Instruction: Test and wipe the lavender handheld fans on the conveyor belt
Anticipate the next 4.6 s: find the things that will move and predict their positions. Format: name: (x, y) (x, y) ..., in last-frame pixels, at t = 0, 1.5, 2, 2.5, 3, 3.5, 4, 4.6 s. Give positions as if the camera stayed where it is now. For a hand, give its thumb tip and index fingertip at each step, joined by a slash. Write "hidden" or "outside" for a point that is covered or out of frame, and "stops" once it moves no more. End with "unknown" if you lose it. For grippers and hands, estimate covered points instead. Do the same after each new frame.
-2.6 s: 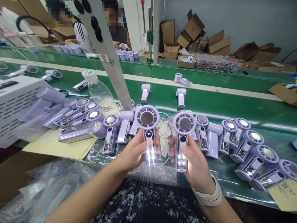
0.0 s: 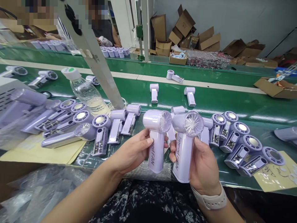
lavender handheld fan: (157, 138) hidden hidden hidden (175, 153) (230, 122) hidden hidden
lavender handheld fan: (187, 142) hidden hidden (260, 154) (166, 183) (242, 148) hidden hidden
lavender handheld fan: (190, 95) (190, 95) (190, 95) (190, 95) (190, 95) (190, 95) (190, 95) (164, 85)
lavender handheld fan: (154, 92) (154, 92) (154, 92) (154, 92) (154, 92) (154, 92) (154, 92) (165, 78)

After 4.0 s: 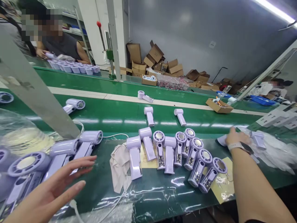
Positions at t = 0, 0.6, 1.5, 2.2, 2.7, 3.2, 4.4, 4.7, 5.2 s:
lavender handheld fan: (180, 116) (136, 114) outside outside outside hidden outside outside outside
lavender handheld fan: (149, 115) (146, 110) (3, 171) (57, 162) (58, 166) (29, 175) outside outside (41, 200)
pale wiping cloth: (120, 165) (120, 165) (120, 165) (120, 165) (120, 165) (120, 165) (87, 182) (85, 191) (126, 164)
white charging cable: (111, 209) (111, 209) (76, 221) (82, 217) (88, 211) (90, 206) hidden hidden outside
left hand: (83, 181)/(92, 162) (52, 193)/(70, 173) unknown
right hand: (218, 131)/(220, 127) (141, 118)/(144, 118) outside (68, 215)/outside (73, 215)/outside (73, 210)/outside (60, 195)/(46, 172) (43, 189)/(51, 201) (117, 159)/(118, 143)

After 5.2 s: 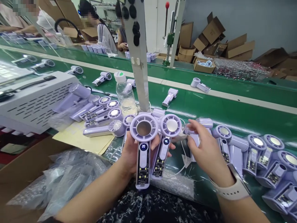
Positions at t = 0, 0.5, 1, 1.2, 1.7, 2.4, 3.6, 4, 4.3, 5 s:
lavender handheld fan: (143, 146) (150, 127) (164, 134) (165, 134) (166, 134) (169, 133) (189, 151) (178, 129) (164, 118) (184, 146)
lavender handheld fan: (166, 142) (195, 138) (204, 147) (200, 144) (205, 149) (209, 144) (218, 163) (205, 165) (200, 163) (222, 167)
pale wiping cloth: (191, 142) (177, 145) stops
left hand: (129, 131)/(155, 145) (150, 133)/(157, 130) (173, 154)/(170, 135) (173, 153)/(172, 134) (173, 144)/(173, 135) (176, 141)/(175, 135) (187, 146)/(182, 139) (197, 154)/(176, 128) (172, 120)/(162, 114) (188, 145)/(187, 143)
right hand: (190, 135)/(188, 122) (188, 158)/(185, 138) (202, 158)/(192, 151) (199, 156)/(190, 147) (202, 156)/(194, 150) (208, 147)/(199, 146) (233, 157)/(208, 149) (214, 157)/(203, 161) (206, 159)/(197, 154) (232, 159)/(214, 160)

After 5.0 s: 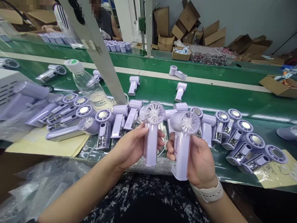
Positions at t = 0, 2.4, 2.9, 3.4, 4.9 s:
lavender handheld fan: (153, 130) hidden (271, 107) hidden hidden
lavender handheld fan: (184, 141) (224, 146) (283, 113) hidden hidden
lavender handheld fan: (180, 91) (180, 91) (180, 91) (180, 91) (84, 119)
lavender handheld fan: (134, 85) (134, 85) (134, 85) (134, 85) (102, 111)
white charging cable: (149, 161) (149, 161) (149, 161) (149, 161) (134, 143)
right hand: (191, 133)/(178, 137) (235, 166)/(225, 110) (263, 120)/(278, 108) unknown

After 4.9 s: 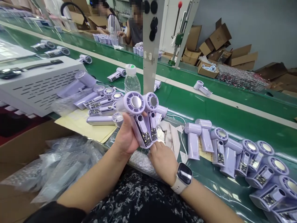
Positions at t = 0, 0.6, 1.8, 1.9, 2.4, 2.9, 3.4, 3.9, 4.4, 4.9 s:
lavender handheld fan: (137, 116) (149, 123) (157, 137) (148, 121) (160, 129) (162, 132) (160, 135) (161, 131) (162, 135) (171, 143)
lavender handheld fan: (152, 113) (163, 117) (170, 116) (186, 130) (201, 141) (195, 141) (196, 148) (195, 144) (198, 148) (199, 154)
white charging cable: (152, 146) (164, 153) (172, 171) (172, 171) (172, 171) (172, 171) (172, 171) (172, 171) (172, 171) hidden
left hand: (124, 113)/(145, 116) (136, 120)/(160, 126) (162, 142)/(162, 127) (159, 131)/(164, 126) (182, 152)/(181, 136) (183, 156)/(186, 139) (182, 147)/(180, 139) (184, 145)/(184, 138) (182, 140)/(174, 132) (186, 146)/(183, 131)
right hand: (148, 156)/(148, 155) (166, 148)/(162, 160) (176, 145)/(172, 128) (181, 146)/(182, 130) (205, 154)/(197, 146) (203, 155)/(196, 149) (203, 152)/(195, 151) (204, 151)/(195, 151) (216, 149)/(198, 151) (219, 151)/(205, 146)

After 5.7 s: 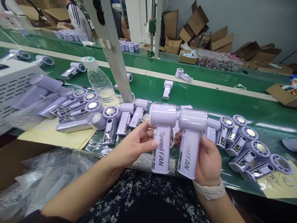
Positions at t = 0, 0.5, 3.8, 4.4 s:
lavender handheld fan: (168, 89) (168, 89) (168, 89) (139, 76)
lavender handheld fan: (139, 112) (139, 112) (149, 104) (127, 112)
left hand: (160, 143)/(163, 127) (163, 147)/(161, 132) (150, 106)/(148, 104) (112, 101)/(131, 107)
right hand: (200, 133)/(189, 129) (192, 133)/(186, 126) (267, 103)/(273, 98) (155, 100)/(148, 96)

